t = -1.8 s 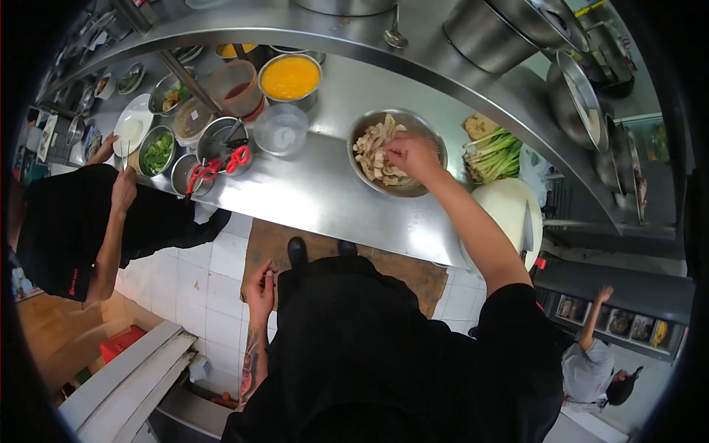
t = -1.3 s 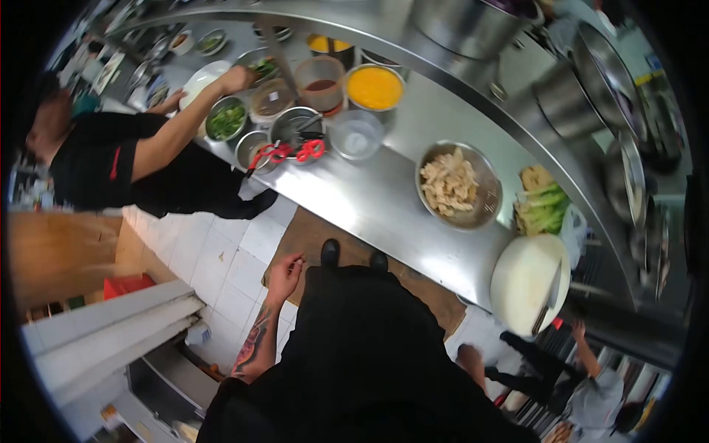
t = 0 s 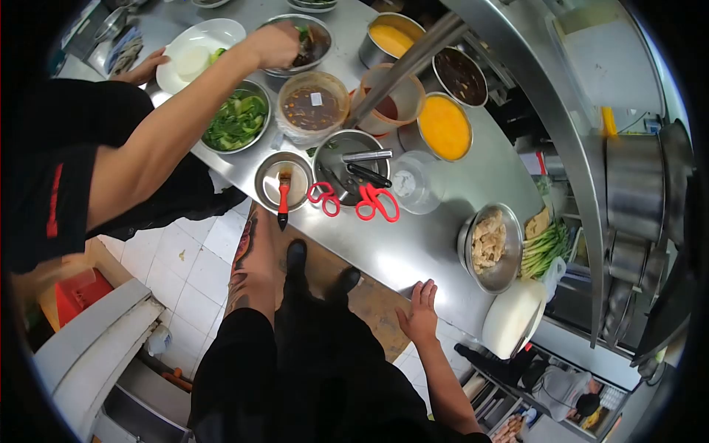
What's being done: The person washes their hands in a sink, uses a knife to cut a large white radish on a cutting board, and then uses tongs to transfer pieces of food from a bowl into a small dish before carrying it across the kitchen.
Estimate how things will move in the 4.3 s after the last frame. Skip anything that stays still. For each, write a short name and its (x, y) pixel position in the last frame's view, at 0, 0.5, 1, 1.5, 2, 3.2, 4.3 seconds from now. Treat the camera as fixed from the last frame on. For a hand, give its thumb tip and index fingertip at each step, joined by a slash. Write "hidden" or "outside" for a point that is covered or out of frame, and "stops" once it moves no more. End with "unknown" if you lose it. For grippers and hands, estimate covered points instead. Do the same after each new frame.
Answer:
small white square dish: hidden hidden hidden (234, 240) (369, 323) (557, 359) (557, 359)
metal tongs: (366, 174) (366, 174) (366, 174) (371, 169) (375, 165) (487, 332) (502, 282)
pale cooked food strips: (487, 241) (487, 241) (487, 241) (487, 241) (487, 241) (487, 241) (514, 268)
left hand: (263, 172)/(265, 166) (249, 166)/(251, 162) (232, 159)/(235, 154) (216, 249)/(215, 252) (312, 288)/(309, 285) (406, 303)/(408, 278) (435, 269)/(433, 252)
right hand: (399, 307)/(422, 282) (401, 305)/(423, 280) (411, 305)/(424, 288) (344, 191)/(346, 171) (411, 173)/(404, 165) (489, 348)/(494, 341) (515, 313)/(513, 302)

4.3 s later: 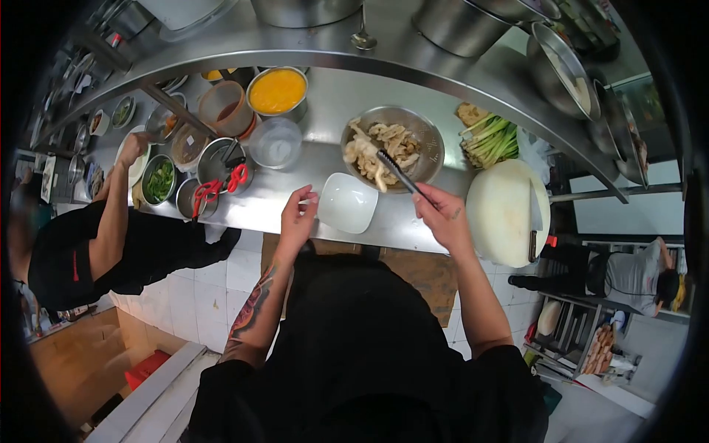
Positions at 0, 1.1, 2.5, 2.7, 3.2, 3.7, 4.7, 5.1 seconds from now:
metal tongs: (399, 174) (414, 171) (367, 200) (381, 207) (386, 225) (384, 225) (390, 204) (402, 163)
pale cooked food strips: (380, 151) (383, 150) (362, 214) stops
left hand: (317, 199)/(312, 186) (338, 222)/(330, 206) (342, 228)/(332, 201) (354, 220)/(338, 179) (357, 209)/(355, 177) (341, 199)/(339, 181) (321, 224)/(322, 213) (327, 219)/(328, 207)
right hand: (415, 195)/(412, 185) (423, 186)/(427, 174) (378, 209)/(385, 211) (390, 214)/(397, 217) (396, 236)/(397, 233) (395, 237)/(398, 228) (404, 210)/(403, 202) (408, 175)/(412, 166)

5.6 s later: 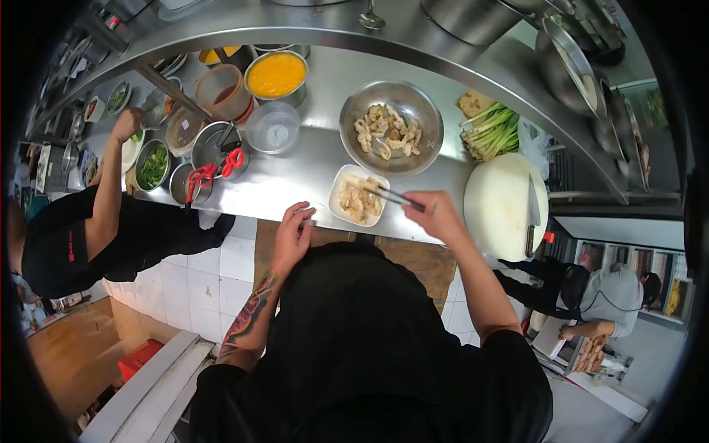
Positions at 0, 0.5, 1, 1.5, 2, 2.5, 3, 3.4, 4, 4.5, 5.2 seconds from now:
metal tongs: (393, 197) (404, 155) (385, 210) (396, 149) (384, 147) (390, 203) (430, 150) (410, 137) (401, 135) (390, 184) (396, 181)
left hand: (310, 218)/(313, 207) (317, 212)/(321, 201) (317, 217)/(321, 206) (333, 214)/(337, 201) (313, 218)/(315, 207) (349, 213)/(357, 194) (339, 208)/(343, 186) (326, 213)/(327, 192) (347, 187)/(351, 165) (343, 202)/(345, 181) (347, 197)/(345, 174)
right hand: (406, 203)/(406, 195) (423, 164)/(427, 162) (400, 218)/(399, 209) (404, 159)/(411, 157) (397, 161)/(398, 158) (402, 214)/(406, 210) (436, 159)/(444, 160) (424, 154)/(427, 151) (403, 142)/(412, 145) (398, 192)/(400, 195) (401, 185)/(406, 181)

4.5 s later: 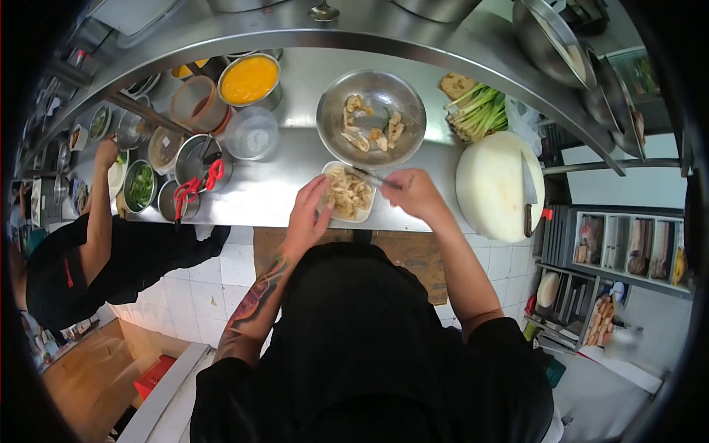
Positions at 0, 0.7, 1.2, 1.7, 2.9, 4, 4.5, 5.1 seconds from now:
metal tongs: (374, 178) (380, 174) (378, 150) (391, 146) (388, 199) (403, 130) (365, 189) (365, 177)
left hand: (329, 201)/(328, 179) (332, 195)/(328, 172) (323, 171)/(315, 151) (330, 190)/(323, 166) (346, 137)/(344, 121) (329, 211)/(321, 188) (331, 202)/(323, 179) (315, 150)/(309, 144)
right hand: (383, 185)/(386, 188) (385, 178)/(391, 173) (390, 164)/(395, 163) (403, 155)/(410, 150) (403, 210)/(405, 206) (419, 134)/(423, 134) (382, 190)/(384, 183) (378, 180)/(379, 178)

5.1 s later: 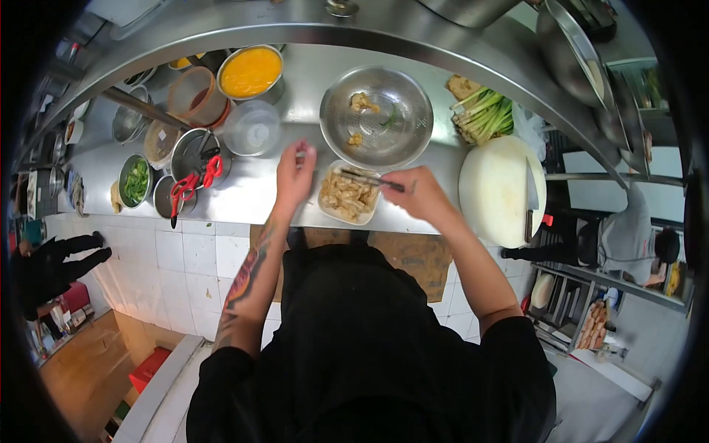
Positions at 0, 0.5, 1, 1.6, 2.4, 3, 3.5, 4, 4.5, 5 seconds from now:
small white square dish: (349, 193) (349, 193) (349, 193) (349, 193) (349, 193) (352, 194) (349, 194) (310, 202) (279, 209) (253, 245)
metal tongs: (370, 181) (385, 209) (394, 214) (405, 202) (411, 192) (453, 156) (431, 118) (418, 123) (415, 163) (407, 121)
perforated steel colander bowl: (377, 117) (366, 96) (373, 87) (375, 111) (375, 111) (375, 111) (371, 114) (360, 117) (351, 114) (354, 112)
pale cooked food strips: (349, 193) (349, 193) (349, 193) (349, 193) (349, 193) (352, 193) (348, 193) (308, 201) (276, 209) (250, 246)
left hand: (318, 149)/(312, 142) (326, 108)/(327, 107) (336, 109)/(335, 108) (291, 195)/(295, 204) (327, 213)/(302, 182) (331, 212)/(322, 191) (333, 213)/(321, 194) (295, 217)/(286, 198) (268, 222)/(259, 202) (250, 263)/(238, 245)
right hand: (384, 184)/(384, 182) (398, 221)/(397, 208) (404, 228)/(405, 212) (410, 219)/(411, 212) (408, 210)/(409, 203) (435, 163)/(434, 162) (413, 130)/(416, 130) (394, 139)/(400, 137) (417, 150)/(412, 150) (391, 130)/(394, 132)

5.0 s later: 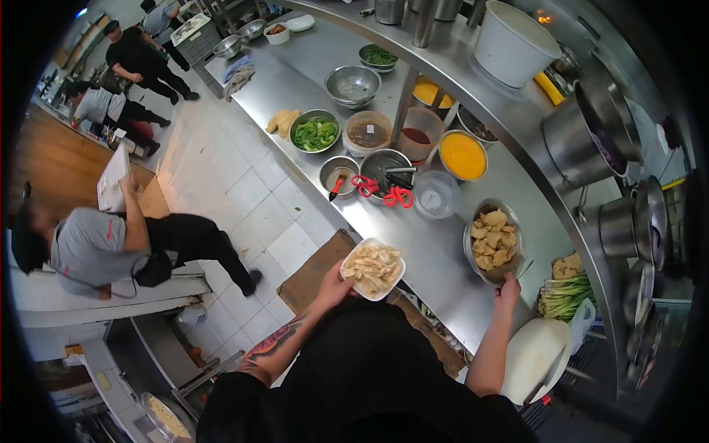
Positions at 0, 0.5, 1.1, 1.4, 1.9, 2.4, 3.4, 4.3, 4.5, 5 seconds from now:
small white square dish: (372, 269) (350, 271) (248, 250) (199, 238) (144, 194) (127, 151) (147, 80) (156, 67) (151, 67) (142, 59)
metal tongs: (521, 271) (530, 274) (386, 178) (376, 168) hidden hidden hidden hidden hidden hidden
pale cooked food strips: (371, 268) (349, 269) (247, 248) (199, 236) (144, 193) (127, 151) (148, 80) (157, 67) (151, 67) (142, 59)
round white bowl of brown food: (276, 33) (276, 33) (276, 33) (276, 33) (276, 33) (276, 33) (276, 33) (298, 43) (277, 35) (183, 36)
left hand: (354, 278)/(354, 257) (332, 282)/(330, 261) (238, 262)/(240, 243) (197, 252)/(197, 239) (145, 208)/(146, 205) (127, 162)/(128, 159) (144, 89)/(147, 87) (152, 76)/(155, 76) (148, 75)/(149, 74) (142, 65)/(142, 66)
right hand: (508, 270)/(508, 273) (523, 268)/(515, 273) (388, 193)/(400, 186) (381, 169)/(390, 162) (196, 129)/(197, 126) (181, 146)/(184, 143) (196, 40)/(205, 36) (295, 53)/(301, 57) (273, 43)/(278, 49) (183, 34)/(187, 35)

